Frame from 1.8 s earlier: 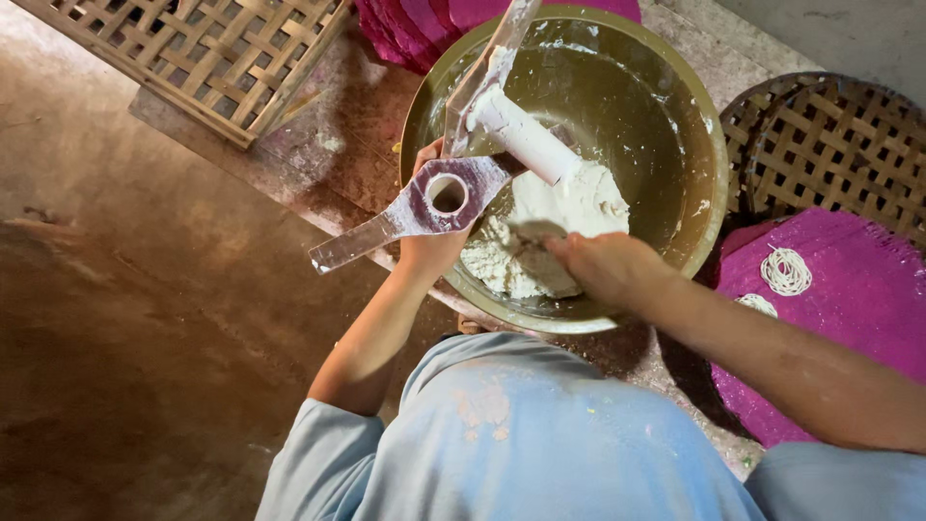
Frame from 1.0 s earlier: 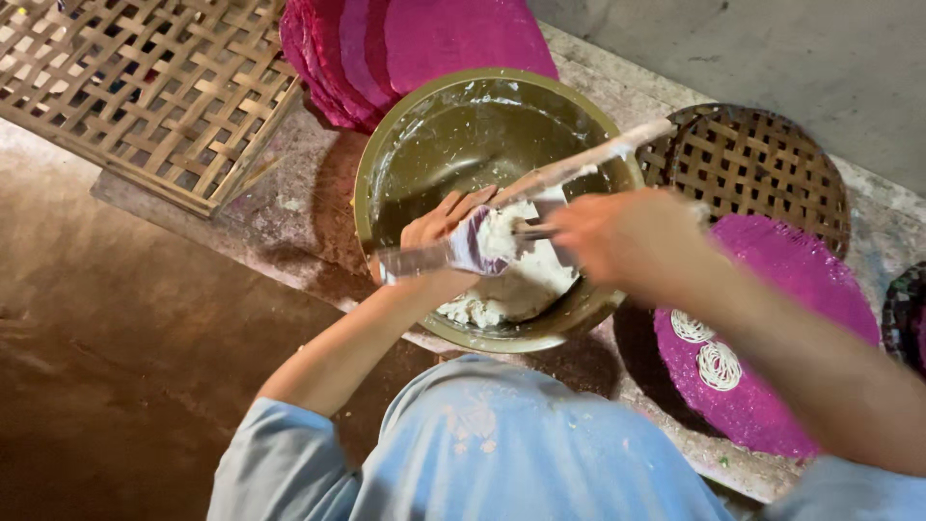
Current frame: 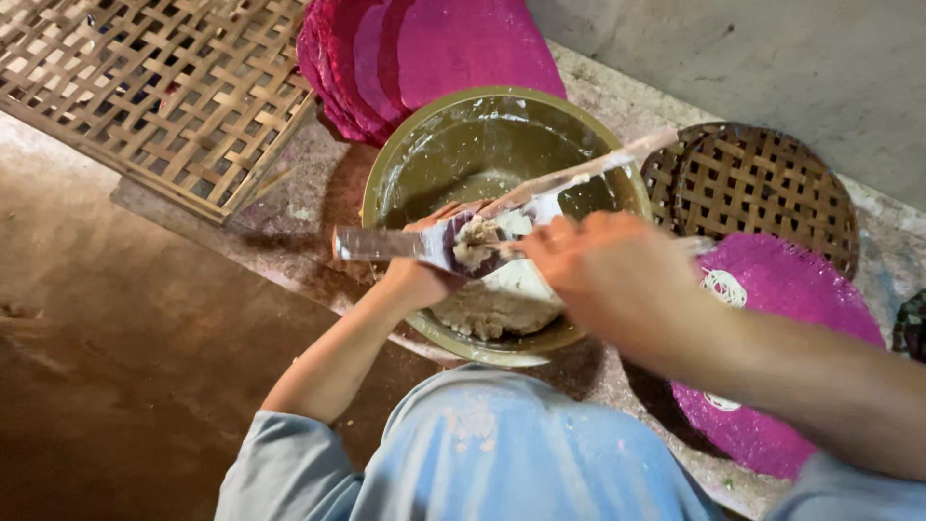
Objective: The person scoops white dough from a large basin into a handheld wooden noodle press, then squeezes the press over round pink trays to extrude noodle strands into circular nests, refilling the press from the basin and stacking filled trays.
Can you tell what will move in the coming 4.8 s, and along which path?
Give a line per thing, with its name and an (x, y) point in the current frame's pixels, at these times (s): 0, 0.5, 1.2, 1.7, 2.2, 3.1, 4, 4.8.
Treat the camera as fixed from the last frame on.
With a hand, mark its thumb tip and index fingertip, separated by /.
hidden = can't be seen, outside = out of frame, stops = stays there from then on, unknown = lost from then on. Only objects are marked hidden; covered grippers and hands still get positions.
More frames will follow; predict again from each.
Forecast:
wooden noodle press: (477, 229) (439, 178) (376, 136) (530, 261) (514, 279) outside (897, 399) (853, 403)
flat dough scraper stick: (521, 246) (484, 192) (481, 263) hidden hidden (491, 286) stops
round pink mesh tray: (774, 347) (774, 347) (774, 347) (774, 347) (774, 347) (758, 352) (735, 340) (828, 361)
left hand: (484, 261)/(487, 214) (445, 191)/(430, 156) (406, 178)/(390, 141) (506, 310)/(511, 269) (529, 335)/(541, 293) (715, 255)/(720, 246) (650, 323)/(637, 299) (791, 268)/(853, 275)
right hand: (577, 267)/(559, 252) (528, 255)/(504, 199) (525, 299)/(501, 261) (632, 224)/(638, 133) (580, 350)/(604, 276) outside (873, 488)/(838, 434) (914, 460)/(831, 483)

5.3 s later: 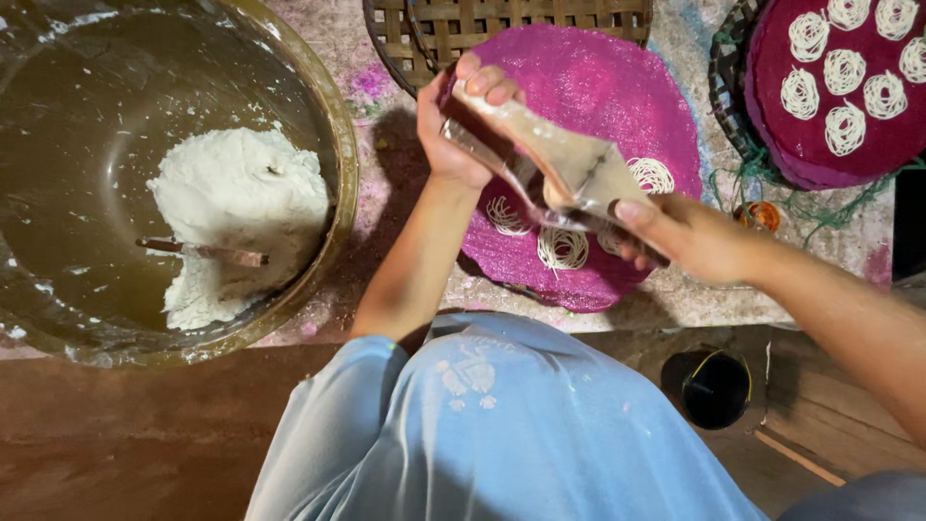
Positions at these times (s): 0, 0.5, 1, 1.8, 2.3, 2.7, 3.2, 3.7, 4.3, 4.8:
wooden noodle press: (557, 171) (554, 152) (554, 136) (501, 93) (504, 93) (519, 68) (544, 39) (534, 7) (526, 13) outside
left hand: (435, 71)/(459, 79) (436, 59)/(462, 64) (473, 126)/(512, 139) (359, 1)/(405, 17) (368, 5)/(407, 21) (409, 2)/(468, 5) (454, 108)/(447, 77) outside outside outside
right hand: (625, 203)/(629, 251) (622, 187)/(631, 224) (617, 184)/(612, 205) (575, 121)/(575, 155) (573, 113)/(581, 158) (591, 95)/(593, 127) (609, 83)/(603, 114) (607, 39)/(605, 81) (592, 34)/(600, 84) (622, 19)/(626, 64)

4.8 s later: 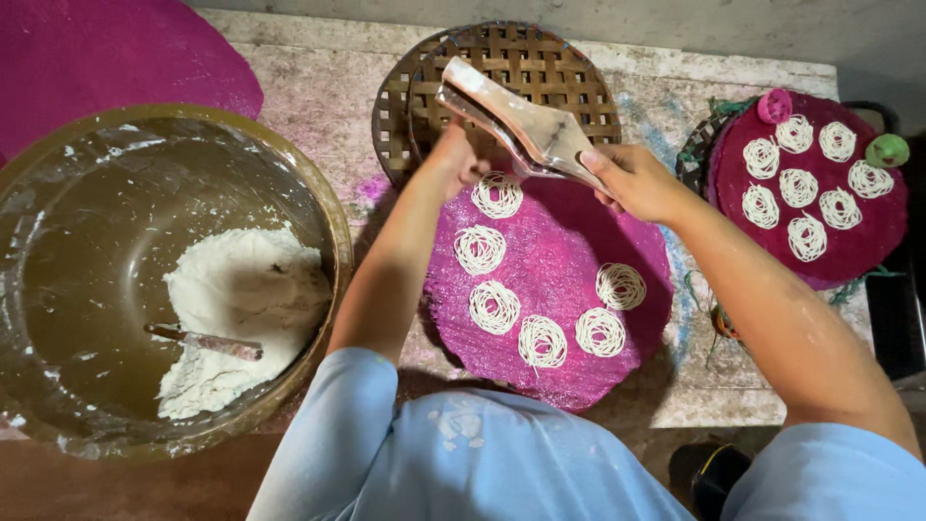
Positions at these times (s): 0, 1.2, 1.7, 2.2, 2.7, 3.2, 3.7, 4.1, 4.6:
wooden noodle press: (528, 135) (560, 248) (573, 234) (594, 215) (525, 228) outside (109, 375) outside outside
flat dough scraper stick: (204, 342) (204, 342) (204, 342) (204, 342) (204, 342) (204, 342) (178, 338) (157, 335) (191, 343)
left hand: (458, 92)/(497, 114) (455, 167)/(490, 200) (479, 154)/(508, 180) (537, 205)/(545, 214) (521, 287)/(529, 233) outside/(261, 513) (15, 447)/(92, 414) (40, 349)/outside (19, 349)/outside
right hand: (585, 156)/(593, 188) (615, 269)/(622, 289) (631, 254)/(636, 257) (651, 253)/(638, 257) (599, 328)/(611, 295) outside/(321, 507) (230, 262)/(202, 275) (225, 334)/(226, 319) (236, 334)/(244, 330)

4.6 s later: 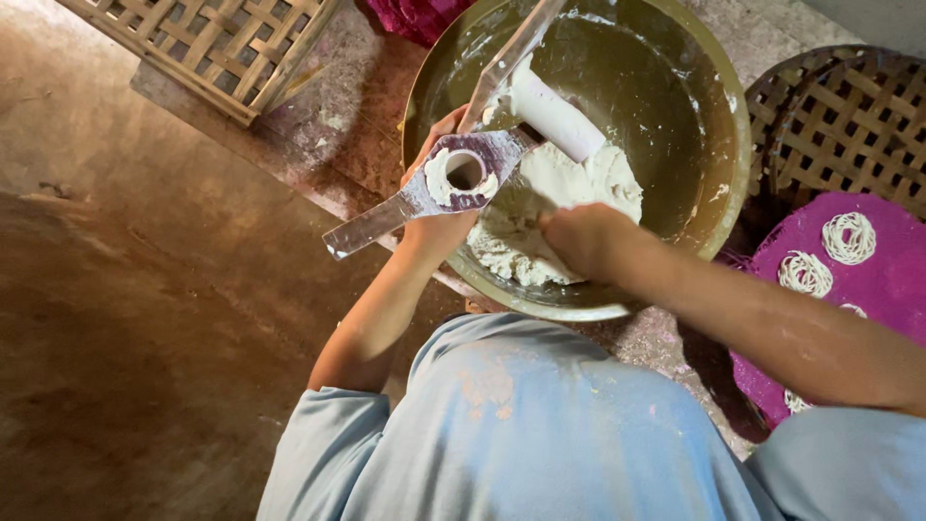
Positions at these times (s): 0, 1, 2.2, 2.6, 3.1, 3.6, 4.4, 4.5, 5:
wooden noodle press: (470, 148) (546, 160) (538, 116) (521, 145) (515, 145) (502, 92) (513, 73) (516, 91) (539, 51)
flat dough scraper stick: (532, 223) (577, 177) (644, 195) (634, 193) (641, 177) (615, 138) (690, 121) (719, 82) (635, 110)
left hand: (495, 162)/(476, 107) (542, 190)/(552, 129) (525, 137)/(512, 67) (522, 186)/(528, 136) (521, 176)/(543, 113) (515, 119)/(512, 67) (483, 143)/(494, 109) (476, 168)/(490, 144) (540, 150)/(541, 119)
right hand: (565, 236)/(563, 235) (627, 207)/(614, 189) (654, 215)/(637, 198) (717, 229)/(695, 209) (712, 223)/(708, 209) (668, 198)/(661, 147) (697, 162)/(699, 116) (742, 129)/(735, 74) (642, 140)/(647, 104)

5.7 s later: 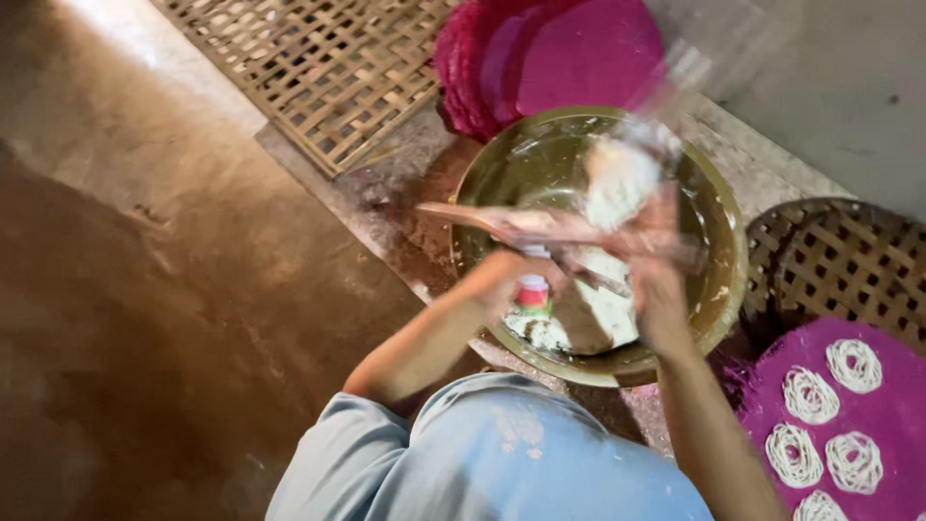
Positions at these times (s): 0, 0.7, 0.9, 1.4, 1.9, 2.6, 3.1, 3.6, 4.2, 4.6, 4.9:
wooden noodle press: (586, 210) outside outside outside outside outside outside outside outside outside outside
round pink mesh tray: (846, 434) (846, 434) (846, 434) (846, 434) (836, 455) (823, 454) stops
left hand: (555, 283)/(563, 262) outside outside (782, 466)/(747, 396) (732, 343)/(760, 327) outside outside outside (871, 486)/(877, 446) outside outside
right hand: (627, 264)/(635, 212) outside outside outside outside outside outside outside outside outside outside

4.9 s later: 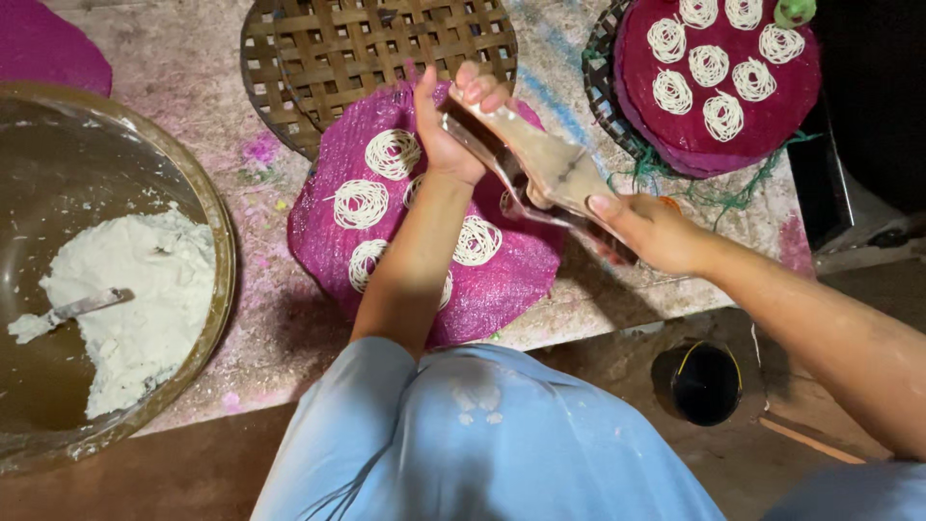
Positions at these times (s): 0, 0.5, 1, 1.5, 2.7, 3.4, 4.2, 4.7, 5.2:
wooden noodle press: (538, 171) (557, 165) (572, 151) (577, 180) (531, 237) (600, 195) (571, 276) (583, 294) (583, 294)
round pink mesh tray: (427, 213) (427, 213) (427, 213) (427, 213) (427, 213) (427, 213) (421, 211) (407, 215) (391, 221)
left hand: (431, 70)/(460, 94) (449, 76)/(477, 93) (507, 113)/(548, 161) (473, 165)/(497, 144) (406, 167)/(441, 192) (431, 278)/(434, 243) (308, 278)/(304, 256) (314, 290)/(310, 256) (302, 281)/(320, 262)
right hand: (602, 197)/(608, 245) (618, 190)/(626, 236) (634, 181)/(632, 222) (643, 224)/(624, 267) (599, 266)/(600, 275) (638, 269)/(625, 268) (586, 252)/(578, 238) (723, 178)/(722, 170) (676, 217)/(674, 213)

